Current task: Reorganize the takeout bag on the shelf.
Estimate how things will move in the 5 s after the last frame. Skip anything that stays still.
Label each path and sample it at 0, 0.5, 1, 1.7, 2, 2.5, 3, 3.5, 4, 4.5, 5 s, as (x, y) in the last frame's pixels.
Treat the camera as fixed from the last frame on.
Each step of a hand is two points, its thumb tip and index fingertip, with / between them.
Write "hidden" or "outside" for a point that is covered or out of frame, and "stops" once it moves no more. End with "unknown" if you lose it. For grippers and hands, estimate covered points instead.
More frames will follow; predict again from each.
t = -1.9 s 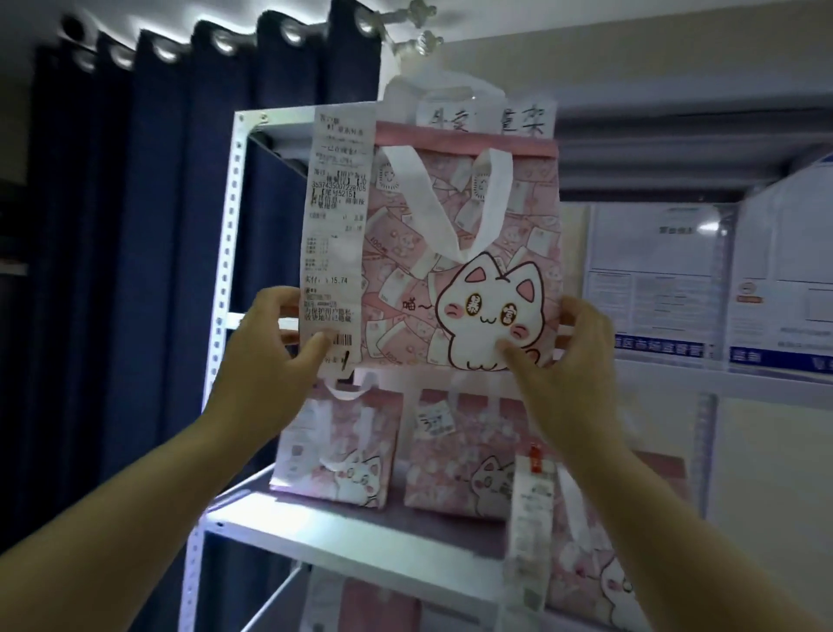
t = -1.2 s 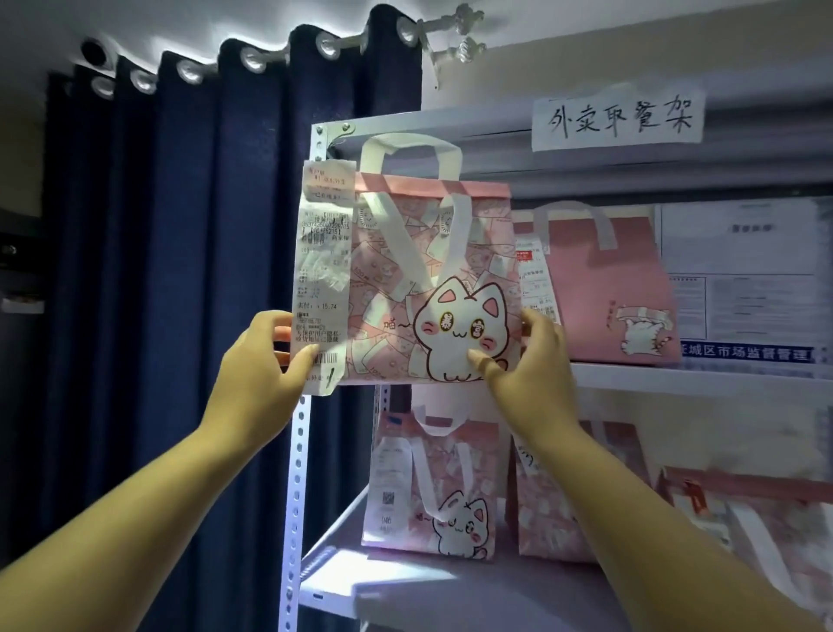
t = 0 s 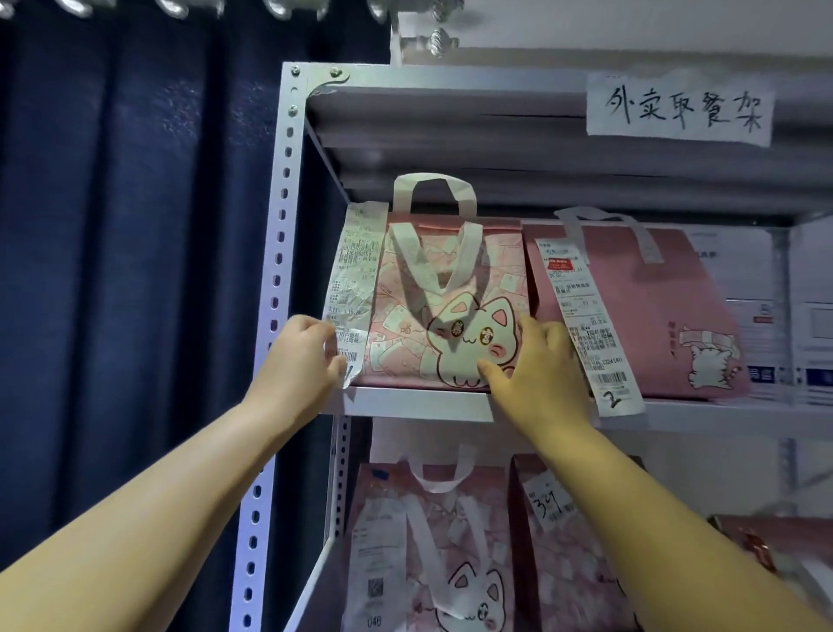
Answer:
pink cat bag with long receipt marked 3: (787, 554) (787, 554) (787, 554) (787, 554) outside outside outside outside outside outside outside
left hand: (340, 353)/(335, 347) (374, 336)/(359, 310) (639, 486)/(609, 455) outside outside/(721, 629) outside outside outside outside outside outside
right hand: (481, 355)/(516, 314) (533, 364)/(558, 331) (789, 504)/(791, 478) outside outside outside outside outside outside outside outside

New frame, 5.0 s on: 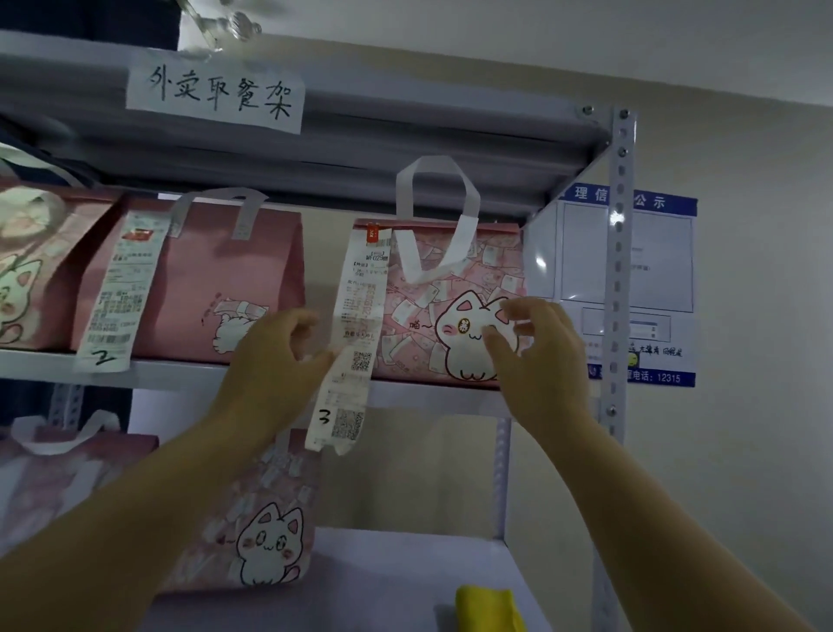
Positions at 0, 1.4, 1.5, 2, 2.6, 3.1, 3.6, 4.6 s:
plain pink bag with receipt marked 2: (195, 280) (201, 283) (203, 281) (213, 281) (219, 311) stops
left hand: (338, 345)/(320, 320) (88, 329)/(77, 303) (96, 329)/(81, 305) (100, 324)/(96, 293) (60, 348)/(62, 325) outside outside outside
right hand: (485, 327)/(501, 303) (242, 337)/(279, 313) (240, 338)/(279, 316) (253, 338)/(284, 322) (198, 339)/(227, 314) (114, 495)/(135, 493) outside (44, 575)/(114, 539)

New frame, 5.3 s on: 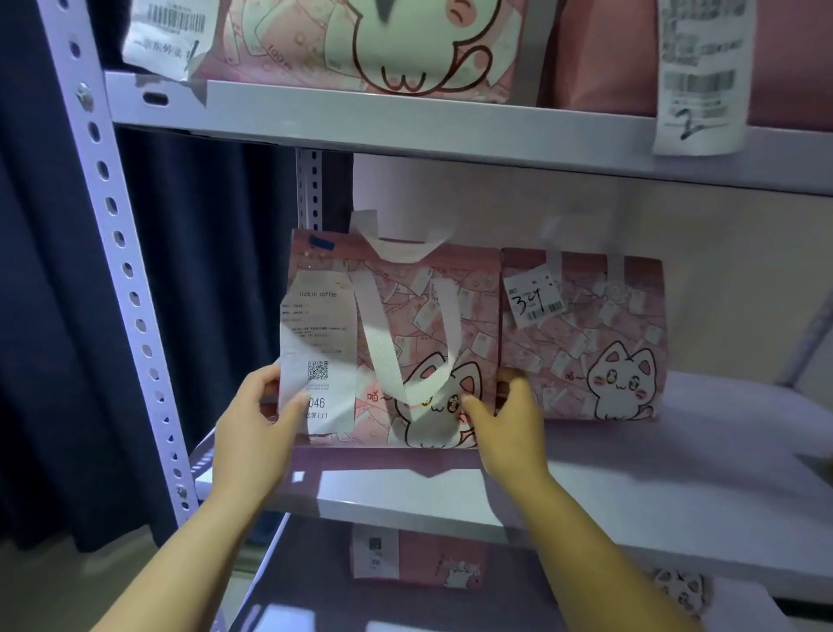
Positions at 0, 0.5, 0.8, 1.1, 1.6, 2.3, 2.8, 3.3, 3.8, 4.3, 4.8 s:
pink cat bag with receipt 046: (393, 341) (536, 388) (680, 405) (819, 418) outside outside stops
pink cat bag with handwritten 327 label: (586, 335) (586, 335) (586, 335) (586, 335) (586, 335) (586, 335) (586, 335) (582, 338) (531, 340) (503, 356) (574, 394)
left hand: (307, 395)/(296, 370) (419, 448)/(410, 413) (565, 460)/(571, 438) (709, 474)/(713, 444) (745, 483)/(728, 450) (716, 450)/(712, 434) (537, 398)/(525, 380) (515, 373)/(513, 376) (443, 368)/(442, 372) (403, 392)/(404, 388) (465, 443)/(458, 428)
right hand: (465, 394)/(480, 379) (625, 471)/(659, 466) (765, 490)/(812, 486) outside outside outside (672, 394)/(684, 383) (605, 417)/(618, 411) (587, 411)/(605, 391) (576, 431)/(587, 416) (650, 487)/(663, 457)

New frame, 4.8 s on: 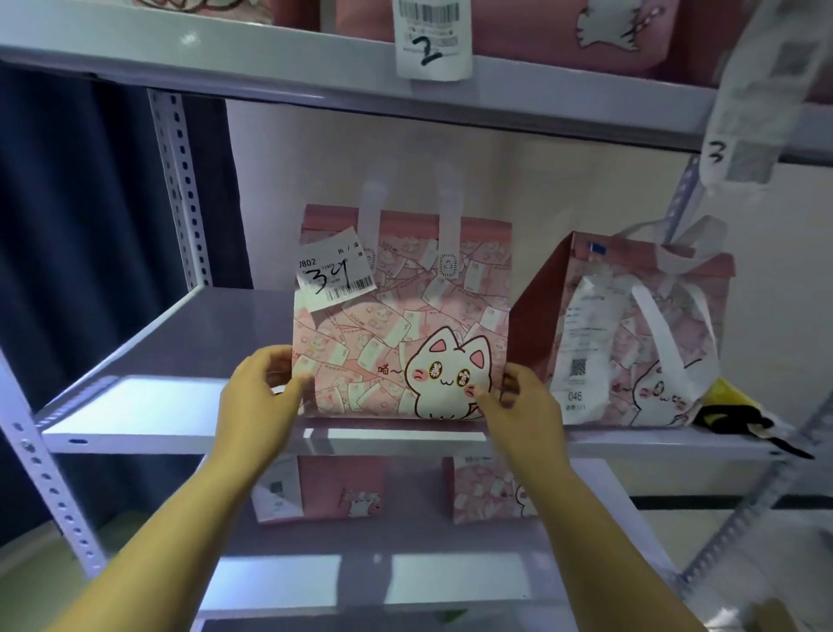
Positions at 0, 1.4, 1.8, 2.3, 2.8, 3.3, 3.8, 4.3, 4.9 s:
pink cat bag with handwritten 327 label: (404, 314) (430, 318) stops
green pizza bag marked 14: hidden hidden (304, 616) (304, 616) (304, 616) (304, 616) (304, 578) outside outside
left hand: (313, 367)/(306, 354) outside/(333, 621) outside outside outside outside/(280, 622) (286, 589)/(283, 573) outside outside
right hand: (472, 389)/(486, 364) (484, 610)/(487, 602) outside outside outside (351, 626)/(355, 614) (345, 577)/(350, 558) (359, 618)/(359, 621) outside

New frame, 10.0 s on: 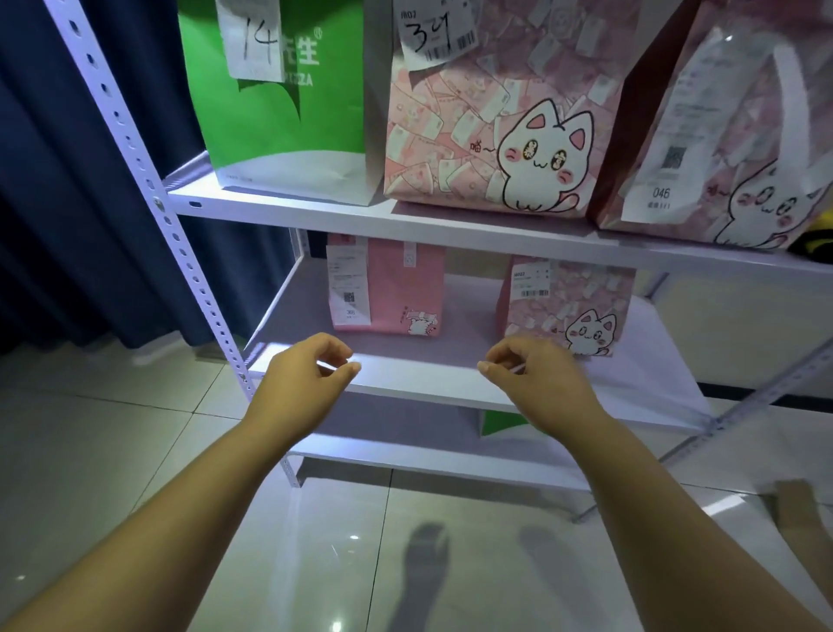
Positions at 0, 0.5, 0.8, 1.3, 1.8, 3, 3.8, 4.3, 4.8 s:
pink cat bag with label J8022: (568, 306) (568, 306) (568, 306) (568, 306) (568, 306) (558, 314) (549, 384) (443, 449) (356, 478)
left hand: (357, 359)/(351, 357) (438, 353)/(434, 351) (458, 359)/(455, 357) (422, 372)/(421, 370) (433, 384)/(431, 384) (517, 334)/(510, 316) (486, 383)/(484, 379) (370, 452)/(375, 454) (293, 495)/(296, 492)
right hand: (479, 362)/(484, 366) (513, 354)/(518, 360) (531, 359)/(535, 363) (498, 370)/(500, 376) (489, 377)/(491, 378) (584, 342)/(610, 330) (588, 405)/(599, 408) (484, 462)/(496, 460) (403, 480)/(403, 476)

